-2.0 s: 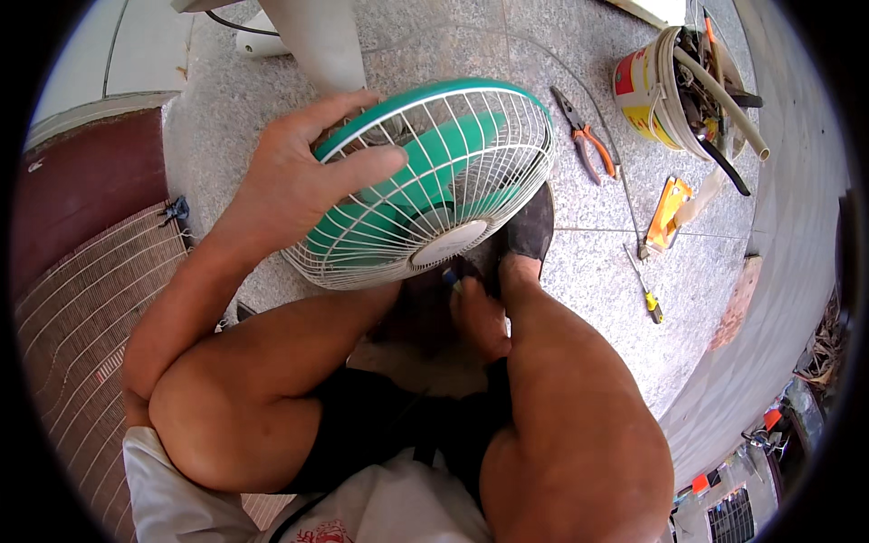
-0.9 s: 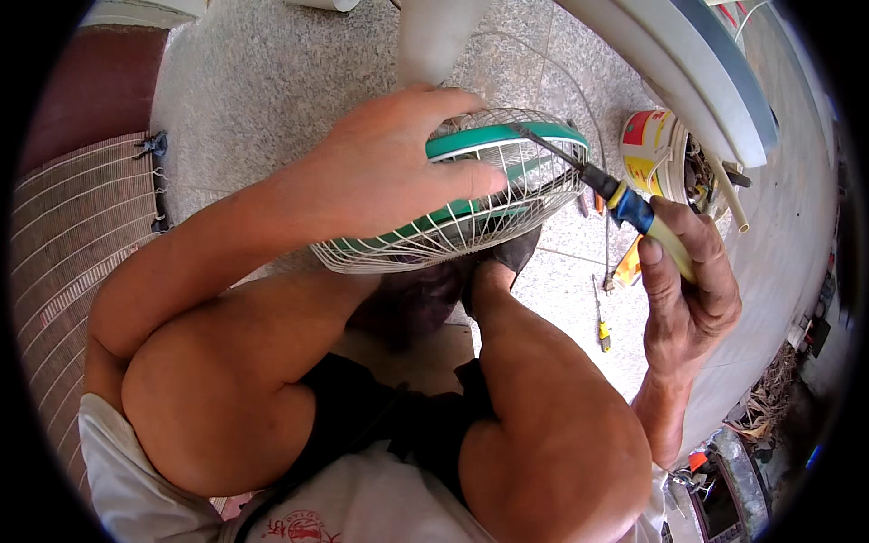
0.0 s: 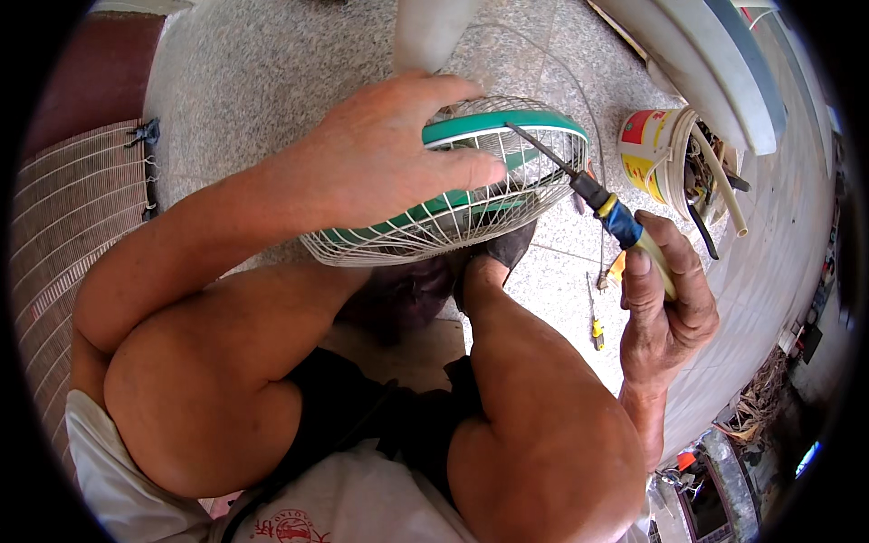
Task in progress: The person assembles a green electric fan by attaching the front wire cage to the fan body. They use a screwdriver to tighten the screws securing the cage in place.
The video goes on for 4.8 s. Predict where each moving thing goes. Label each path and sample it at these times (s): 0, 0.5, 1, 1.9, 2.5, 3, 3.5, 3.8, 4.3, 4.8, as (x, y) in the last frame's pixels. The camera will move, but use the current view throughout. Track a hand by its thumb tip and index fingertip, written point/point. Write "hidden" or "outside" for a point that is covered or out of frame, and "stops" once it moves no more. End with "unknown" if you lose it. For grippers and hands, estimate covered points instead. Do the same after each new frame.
green electric fan with white wire cage: (451, 183) (449, 182) (450, 183) (452, 186) (455, 187) (441, 188) (426, 206) (424, 195) (428, 187) (427, 187)
screwdriver with blue and yellow handle: (606, 206) (613, 210) (621, 214) (621, 210) (623, 211) (589, 206) (611, 206) (598, 232) (571, 210) (561, 203)
left hand: (483, 165)/(467, 97) (484, 168)/(466, 95) (482, 166)/(466, 94) (484, 165)/(463, 96) (491, 162)/(470, 99) (458, 200)/(454, 107) (394, 252)/(453, 120) (425, 229)/(445, 107) (448, 178)/(442, 98) (448, 171)/(441, 99)
right hand: (624, 253)/(642, 219) (631, 259)/(653, 222) (637, 261)/(655, 228) (647, 252)/(664, 212) (647, 256)/(669, 211) (616, 252)/(629, 216) (630, 256)/(638, 218) (622, 283)/(637, 236) (592, 265)/(618, 217) (578, 255)/(598, 204)

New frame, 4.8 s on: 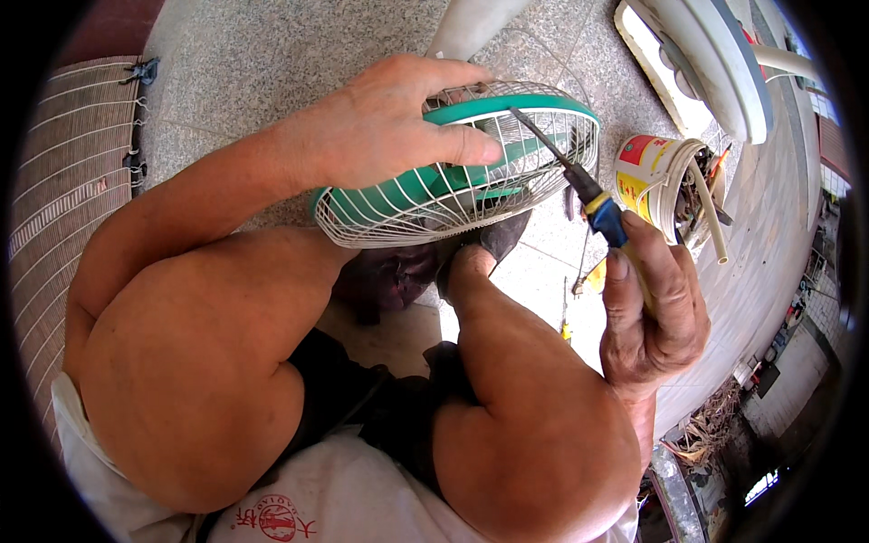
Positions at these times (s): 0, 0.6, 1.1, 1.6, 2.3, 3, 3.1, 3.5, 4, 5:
green electric fan with white wire cage: (459, 166) (456, 165) (453, 165) (456, 168) (466, 166) (463, 163) (474, 163) (479, 166) (485, 160) (507, 169)
screwdriver with blue and yellow handle: (596, 204) (599, 200) (598, 202) (606, 209) (563, 218) (537, 210) (557, 221) (622, 203) (577, 163) (607, 199)
left hand: (491, 153)/(484, 85) (483, 153)/(480, 86) (480, 152)/(478, 85) (478, 159)/(477, 87) (461, 157)/(479, 85) (463, 153)/(476, 90) (463, 156)/(476, 89) (495, 125)/(482, 84) (530, 127)/(481, 100) (553, 156)/(516, 118)
right hand: (600, 253)/(633, 210) (604, 253)/(635, 200) (608, 256)/(640, 206) (622, 266)/(649, 216) (598, 254)/(595, 228) (590, 219)/(562, 210) (599, 232)/(576, 217) (658, 238)/(646, 207) (573, 200)/(581, 181) (581, 211)/(583, 163)

